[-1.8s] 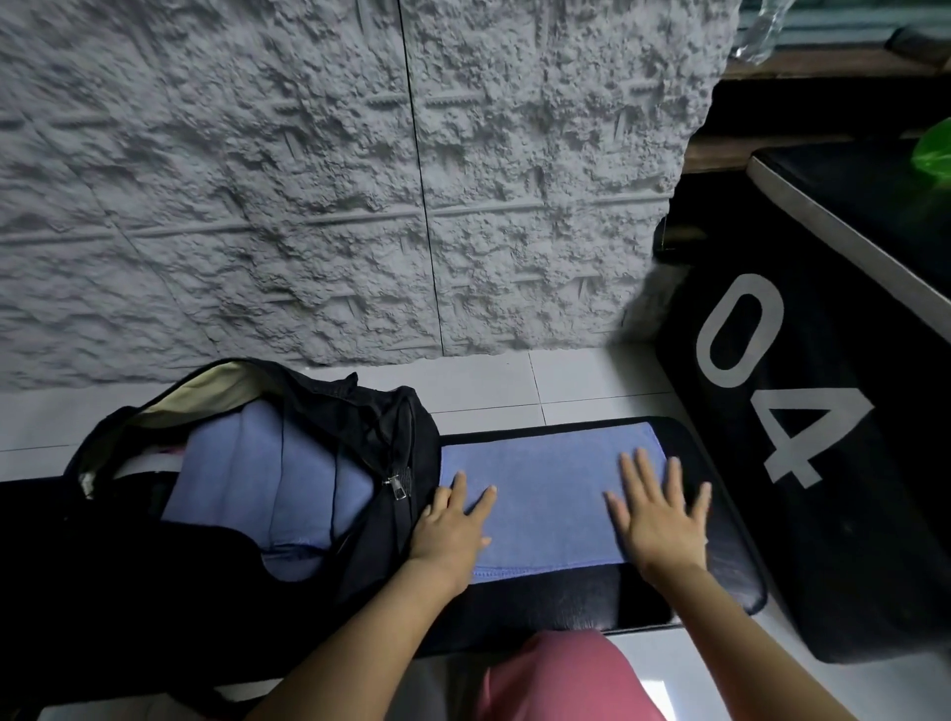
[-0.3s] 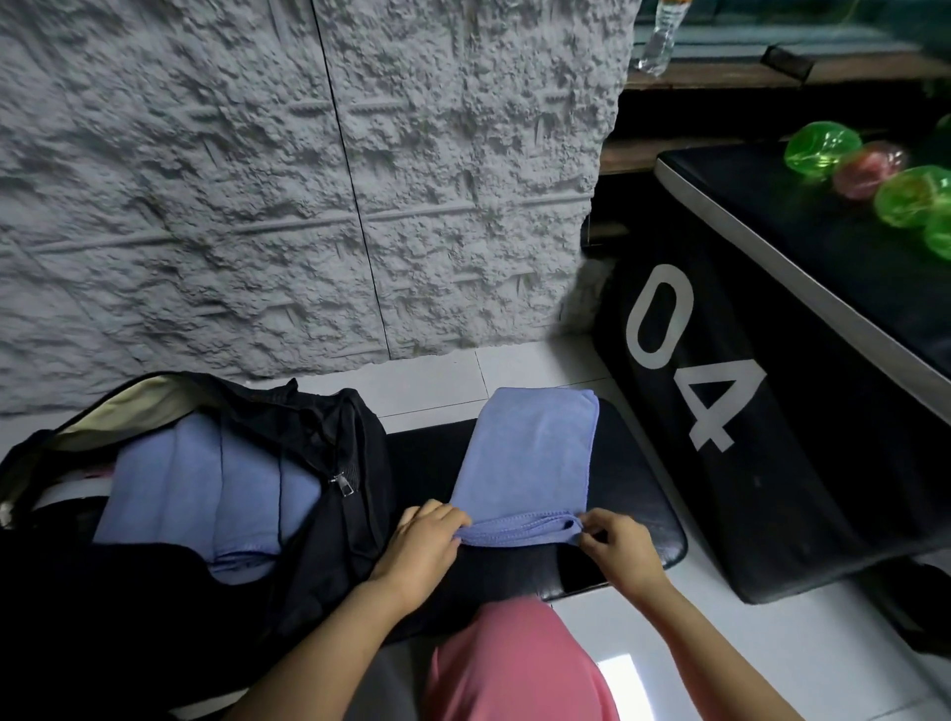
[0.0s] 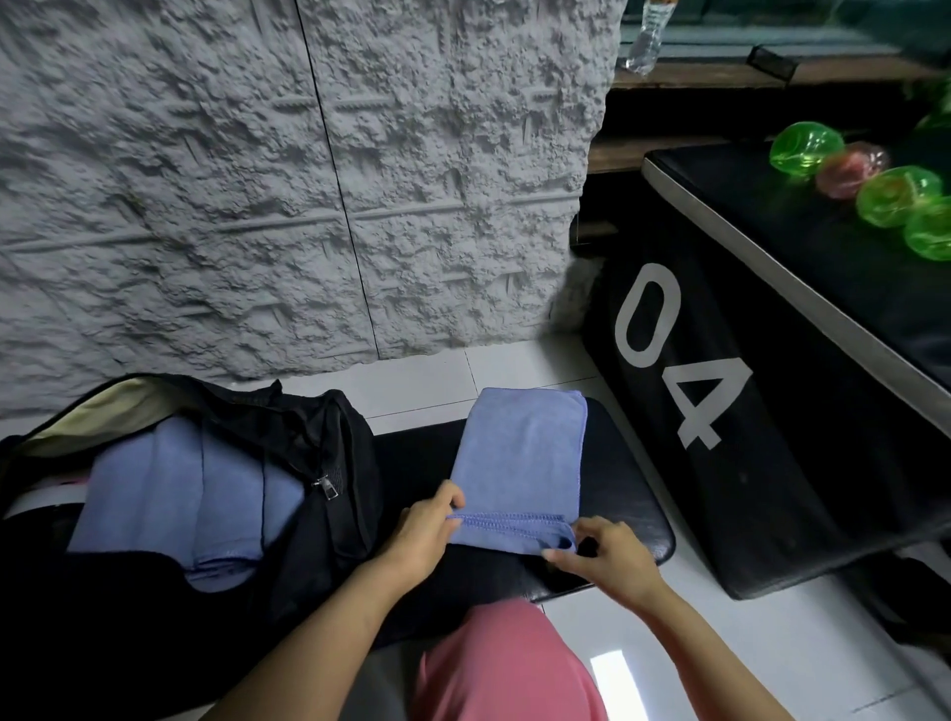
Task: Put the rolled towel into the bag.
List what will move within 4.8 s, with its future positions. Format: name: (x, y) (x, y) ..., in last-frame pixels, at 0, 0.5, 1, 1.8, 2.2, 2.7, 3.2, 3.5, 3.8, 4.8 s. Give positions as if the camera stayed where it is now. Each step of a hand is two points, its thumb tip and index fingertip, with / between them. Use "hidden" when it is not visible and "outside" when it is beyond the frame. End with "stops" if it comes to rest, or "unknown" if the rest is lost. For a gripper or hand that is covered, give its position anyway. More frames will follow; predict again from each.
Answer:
lavender-blue towel: (520, 470) (528, 474) (525, 472) (523, 464) (516, 485) (515, 483) (521, 503) (521, 499) (527, 507) (219, 496)
left hand: (452, 520)/(459, 510) (465, 537)/(453, 540) (462, 503)/(468, 502) (466, 504)/(469, 477) (454, 494)/(445, 488) (464, 535)/(472, 498) (461, 490)/(449, 479) (481, 558)/(479, 503) (470, 503)/(468, 478) (74, 563)/(140, 502)
right hand: (546, 554)/(562, 552) (568, 573)/(560, 565) (574, 534)/(596, 533) (575, 533)/(576, 491) (569, 514)/(586, 511) (580, 551)/(564, 507) (582, 504)/(595, 505) (569, 553)/(573, 510) (575, 517)/(584, 493) (280, 506)/(299, 460)

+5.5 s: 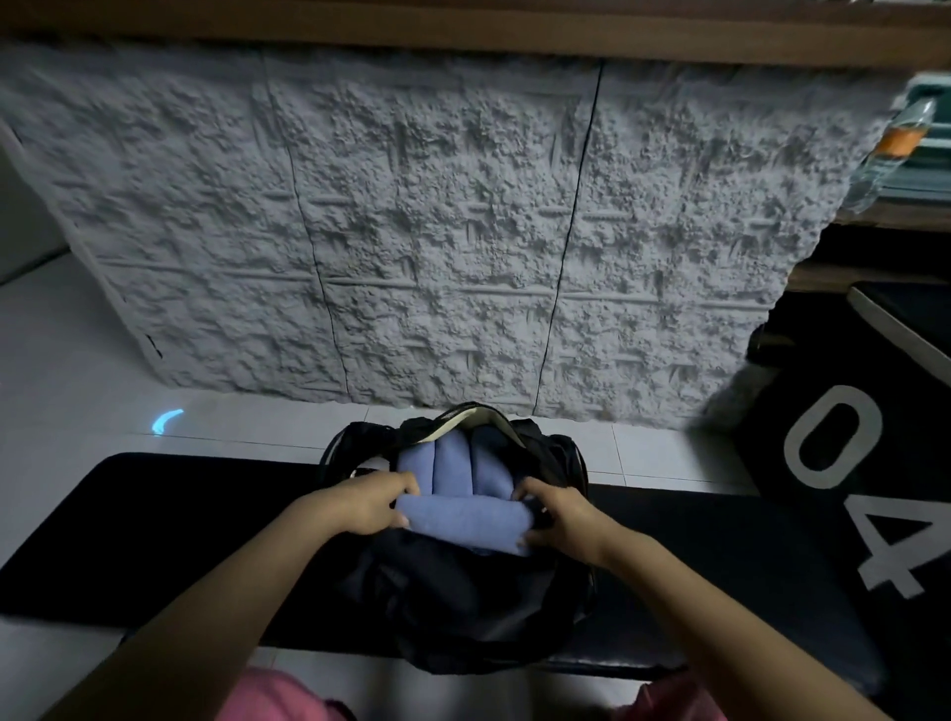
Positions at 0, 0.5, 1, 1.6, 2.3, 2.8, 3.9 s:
black duffel bag: (461, 553) (462, 545) (456, 540) (446, 523) (448, 537) (464, 516) (457, 525)
left hand: (406, 521)/(412, 501) (384, 512)/(380, 506) (338, 531)/(355, 462) (345, 481)/(361, 413) (352, 489)/(394, 462) (378, 507)/(377, 476) (636, 519)/(621, 492)
right hand: (520, 542)/(518, 507) (530, 543)/(523, 531) (360, 485)/(369, 471) (331, 500)/(377, 453) (461, 526)/(492, 526) (579, 514)/(606, 508) (626, 497)/(632, 485)

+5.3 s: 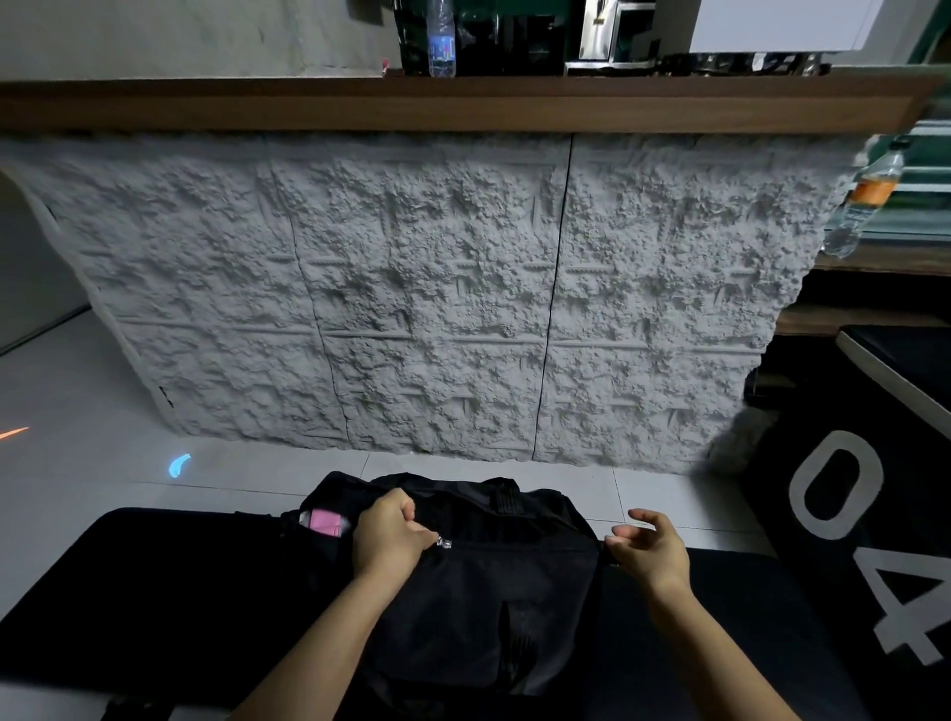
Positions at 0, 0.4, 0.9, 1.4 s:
black duffel bag: (458, 583) (438, 583) (439, 592) (440, 573)
left hand: (434, 534)/(408, 524) (306, 512)/(278, 506) (368, 534)/(364, 497) (412, 488)/(375, 491)
right hand: (610, 542)/(626, 519) (611, 543)/(626, 520) (528, 562)/(532, 524) (502, 526)/(509, 511)

